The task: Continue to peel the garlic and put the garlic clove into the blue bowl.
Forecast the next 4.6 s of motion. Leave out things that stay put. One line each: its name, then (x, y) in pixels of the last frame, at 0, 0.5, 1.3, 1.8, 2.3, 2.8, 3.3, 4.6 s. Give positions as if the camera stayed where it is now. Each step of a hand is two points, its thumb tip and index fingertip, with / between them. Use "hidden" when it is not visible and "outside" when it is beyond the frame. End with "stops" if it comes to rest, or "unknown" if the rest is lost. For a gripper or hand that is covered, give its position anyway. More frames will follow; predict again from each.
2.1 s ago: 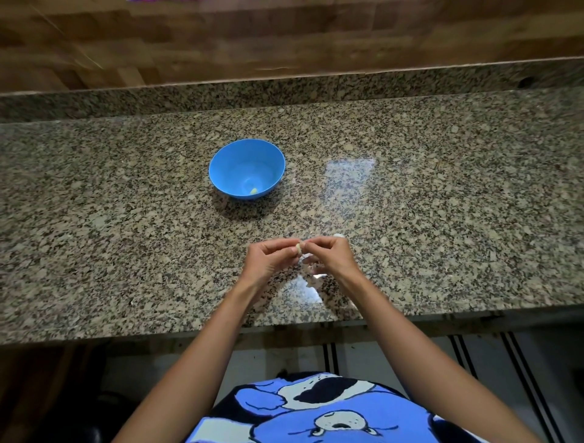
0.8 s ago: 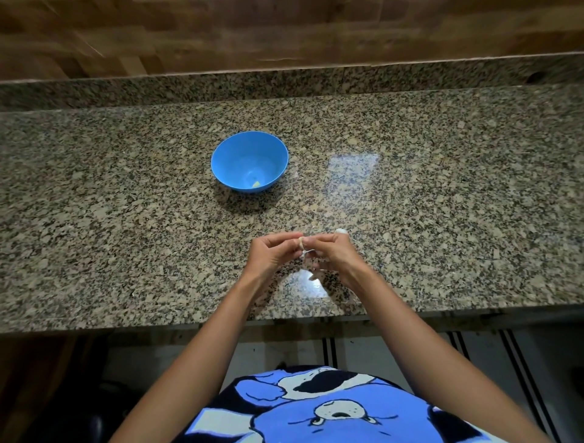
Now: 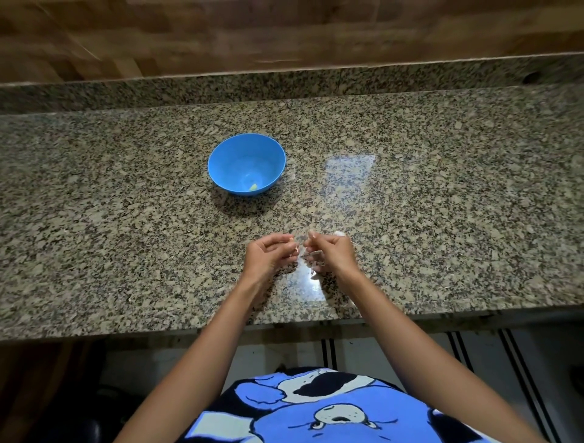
garlic clove: (293, 241) (300, 245) (302, 243) (280, 237) (296, 246) (296, 238) (294, 240) (292, 247)
left hand: (295, 247)/(295, 239) (298, 251)/(300, 240) (300, 248)/(300, 239) (279, 243)/(276, 233) (293, 249)/(294, 240) (293, 236)/(291, 250) (290, 234)/(288, 246) (290, 253)/(290, 242)
right hand: (308, 234)/(303, 244) (299, 247)/(297, 248) (305, 244)/(303, 248) (313, 244)/(311, 251) (296, 248)/(291, 254) (299, 236)/(296, 240) (296, 242)/(294, 251) (310, 249)/(301, 235)

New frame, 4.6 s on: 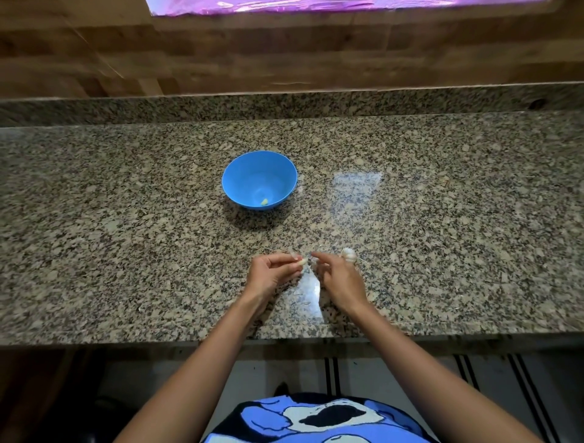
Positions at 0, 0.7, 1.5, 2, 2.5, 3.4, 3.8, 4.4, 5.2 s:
garlic clove: (302, 262) (313, 265) (264, 252) stops
garlic bulb: (348, 255) (348, 255) (348, 255) (348, 255) (367, 248) (396, 252) stops
garlic skin scraps: hidden hidden hidden hidden hidden hidden hidden (347, 281) (414, 297)
left hand: (299, 268)/(300, 258) (302, 259)/(297, 266) (263, 252)/(262, 247) (313, 260)/(296, 233) (328, 231)/(327, 209) (370, 293)/(366, 256) (298, 305)/(316, 298) (343, 272)/(348, 265) (371, 300)/(376, 272)
right hand: (319, 265)/(310, 250) (317, 267)/(312, 260) (338, 257)/(331, 255) (364, 255)/(358, 249) (362, 252)/(366, 236) (398, 265)/(390, 258) (364, 266)/(359, 263) (348, 270)/(336, 270) (412, 286)/(413, 282)

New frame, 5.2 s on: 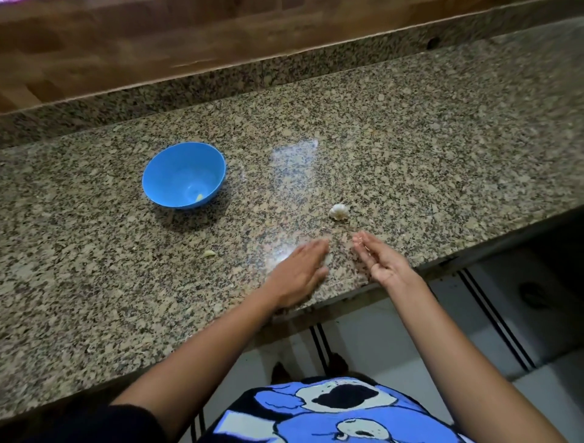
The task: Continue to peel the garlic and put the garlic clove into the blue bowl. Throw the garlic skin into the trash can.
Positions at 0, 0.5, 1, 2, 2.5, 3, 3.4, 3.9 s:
garlic skin scraps: (363, 248) (322, 252) (182, 316) outside outside hidden hidden hidden
left hand: (327, 264)/(326, 236) (252, 310)/(267, 298) (135, 335)/(130, 328) outside outside outside outside outside
right hand: (360, 239)/(359, 236) (314, 242)/(311, 237) (163, 320)/(159, 317) outside outside outside outside outside

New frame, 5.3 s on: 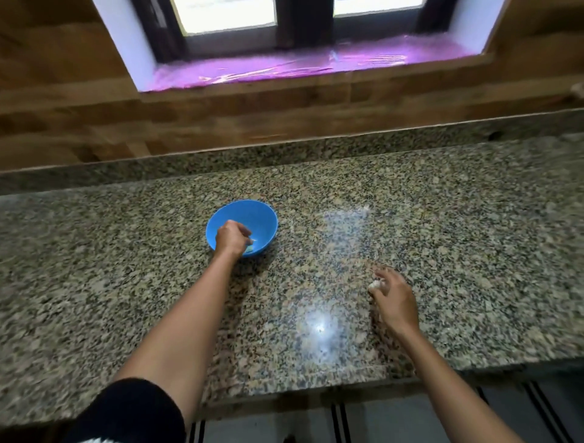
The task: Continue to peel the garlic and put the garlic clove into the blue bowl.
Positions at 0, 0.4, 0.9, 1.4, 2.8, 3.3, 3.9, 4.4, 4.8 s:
garlic bulb: (376, 287) (350, 279) (322, 287) (310, 298) (345, 288) stops
garlic clove: hidden hidden hidden hidden hidden (303, 300) (298, 286) (299, 289) (293, 290)
left hand: (248, 241)/(246, 236) (326, 278)/(326, 266) (316, 289)/(316, 278) (307, 297)/(305, 292) (294, 300)/(293, 301) (302, 300)/(303, 297) (299, 281)/(298, 295) (292, 286)/(293, 294) (288, 288)/(294, 296)
right hand: (371, 285)/(373, 268) (350, 288)/(354, 274) (326, 286)/(320, 279) (313, 300)/(308, 295) (313, 307)/(313, 309) (303, 299)/(296, 297) (299, 285)/(297, 286) (301, 292)/(296, 300) (295, 286)/(300, 294)

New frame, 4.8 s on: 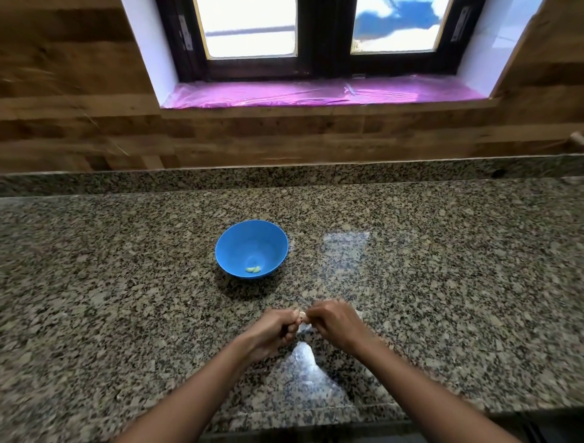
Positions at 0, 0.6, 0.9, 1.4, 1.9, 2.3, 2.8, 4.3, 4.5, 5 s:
garlic clove: (302, 316) (301, 324) (302, 325) (303, 321) (307, 327) (306, 327) (303, 329) (299, 327) (295, 324) (300, 327)
left hand: (297, 314)/(303, 322) (297, 324)/(299, 335) (300, 326)/(302, 329) (298, 327)/(300, 330) (304, 331)/(304, 320) (300, 331)/(302, 318) (299, 334)/(301, 323) (295, 331)/(300, 323) (294, 333)/(296, 322) (297, 330)/(298, 322)
right hand: (304, 312)/(308, 321) (307, 326)/(300, 317) (303, 326)/(297, 326) (301, 322)/(298, 323) (301, 328)/(298, 335) (307, 327)/(300, 333) (309, 326)/(307, 336) (305, 328)/(300, 329) (317, 324)/(312, 337) (300, 328)/(300, 319)

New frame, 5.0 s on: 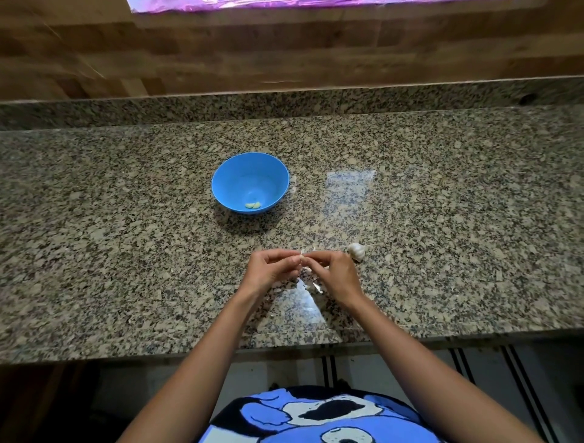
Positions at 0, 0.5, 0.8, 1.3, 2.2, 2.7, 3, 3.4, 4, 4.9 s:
garlic clove: (301, 259) (306, 258) (306, 259) (301, 259) (304, 260) (277, 248) (241, 248) (248, 246) stops
garlic skin scraps: hidden hidden hidden hidden hidden (319, 252) (323, 262) (324, 268) (326, 277) (199, 324)
left hand: (298, 262)/(300, 255) (303, 269)/(304, 252) (306, 267)/(307, 255) (302, 268)/(304, 255) (300, 265)/(303, 257) (277, 252)/(279, 252) (251, 245)/(250, 240) (322, 254)/(318, 232) (259, 306)/(280, 295) (138, 337)/(133, 331)
right hand: (302, 260)/(301, 253) (303, 259)/(301, 258) (306, 261)/(305, 264) (305, 258)/(302, 261) (305, 260)/(302, 260) (320, 247)/(316, 259) (322, 258)/(322, 260) (352, 267)/(350, 265) (323, 266)/(315, 268) (186, 316)/(179, 320)

